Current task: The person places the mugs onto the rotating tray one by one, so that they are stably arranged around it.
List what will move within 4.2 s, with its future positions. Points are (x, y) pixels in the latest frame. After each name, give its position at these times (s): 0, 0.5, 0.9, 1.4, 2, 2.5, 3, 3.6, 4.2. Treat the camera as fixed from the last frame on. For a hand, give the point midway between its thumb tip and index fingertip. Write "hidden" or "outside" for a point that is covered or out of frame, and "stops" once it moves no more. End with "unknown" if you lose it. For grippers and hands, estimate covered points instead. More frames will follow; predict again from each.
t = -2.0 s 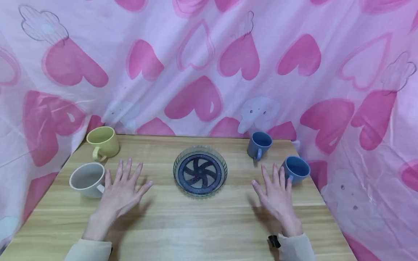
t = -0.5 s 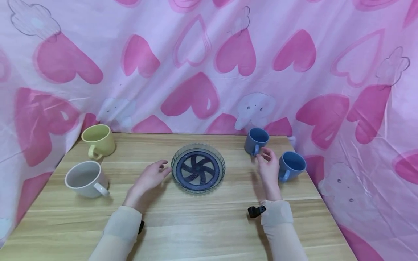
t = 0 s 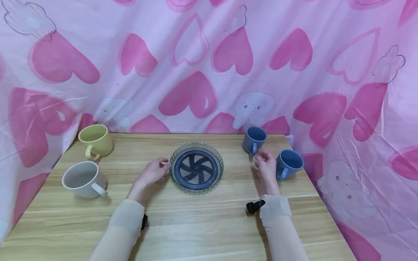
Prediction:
blue mug: (254, 140) (254, 140) (254, 140) (254, 139) (255, 139) (246, 135) (227, 133) (202, 141) (197, 144)
right hand: (259, 154) (255, 152) (254, 150) (253, 149) (254, 149) (247, 147) (233, 147) (216, 149) (212, 151)

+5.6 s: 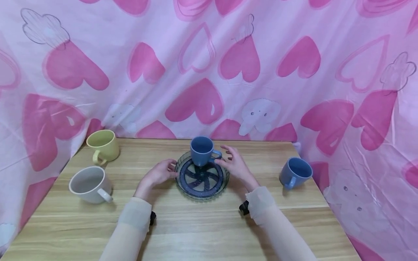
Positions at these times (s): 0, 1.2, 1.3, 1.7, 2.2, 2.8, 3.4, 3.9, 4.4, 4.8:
blue mug: (296, 173) (296, 173) (296, 173) (296, 173) (296, 173) (295, 174) (294, 173) (286, 163) (261, 153) (242, 153)
right hand: (218, 153) (279, 165) (285, 167) (302, 177) (294, 183) (297, 187) (306, 189) (298, 180) (274, 168) (256, 168)

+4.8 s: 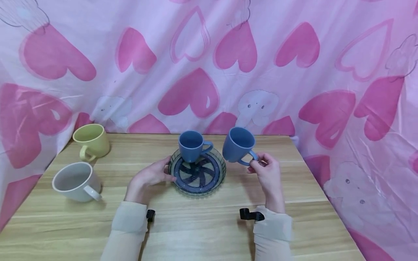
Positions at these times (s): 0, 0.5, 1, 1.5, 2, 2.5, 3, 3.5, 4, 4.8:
blue mug: (238, 144) (226, 148) (217, 152) (215, 153) (213, 152) stops
right hand: (254, 161) (241, 163) (232, 164) (230, 165) (227, 165) (227, 162) stops

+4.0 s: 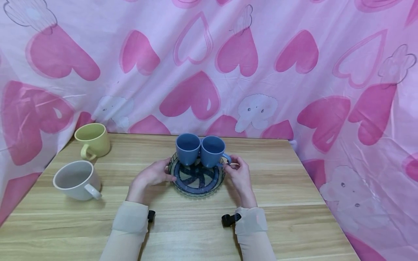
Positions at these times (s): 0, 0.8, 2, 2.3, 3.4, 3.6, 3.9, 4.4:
left hand: (173, 168) (174, 168) (174, 168) (174, 168) (172, 166) (169, 163) (166, 164) (132, 178)

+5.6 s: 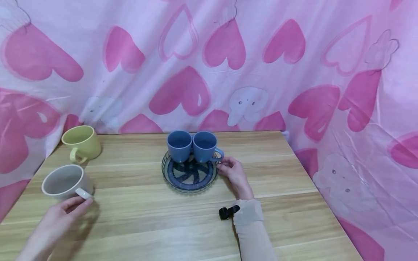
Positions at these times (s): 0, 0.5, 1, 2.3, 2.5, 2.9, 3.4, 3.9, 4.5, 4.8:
beige mug: (67, 183) (69, 185) (69, 183) (102, 174) (126, 170) (164, 167) (184, 164) (198, 170) (205, 170) (205, 169)
left hand: (88, 201) (87, 204) (70, 202) (89, 196) (110, 192) (146, 186) (171, 182) (186, 189) (195, 191) (195, 191)

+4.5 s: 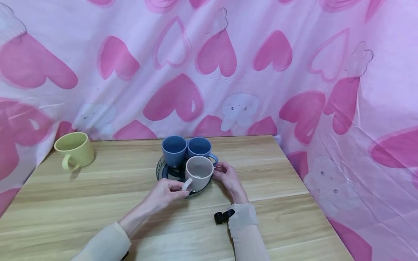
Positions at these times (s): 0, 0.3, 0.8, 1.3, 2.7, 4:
left hand: (189, 194) (190, 195) (190, 194) (190, 193) (165, 187) (70, 171)

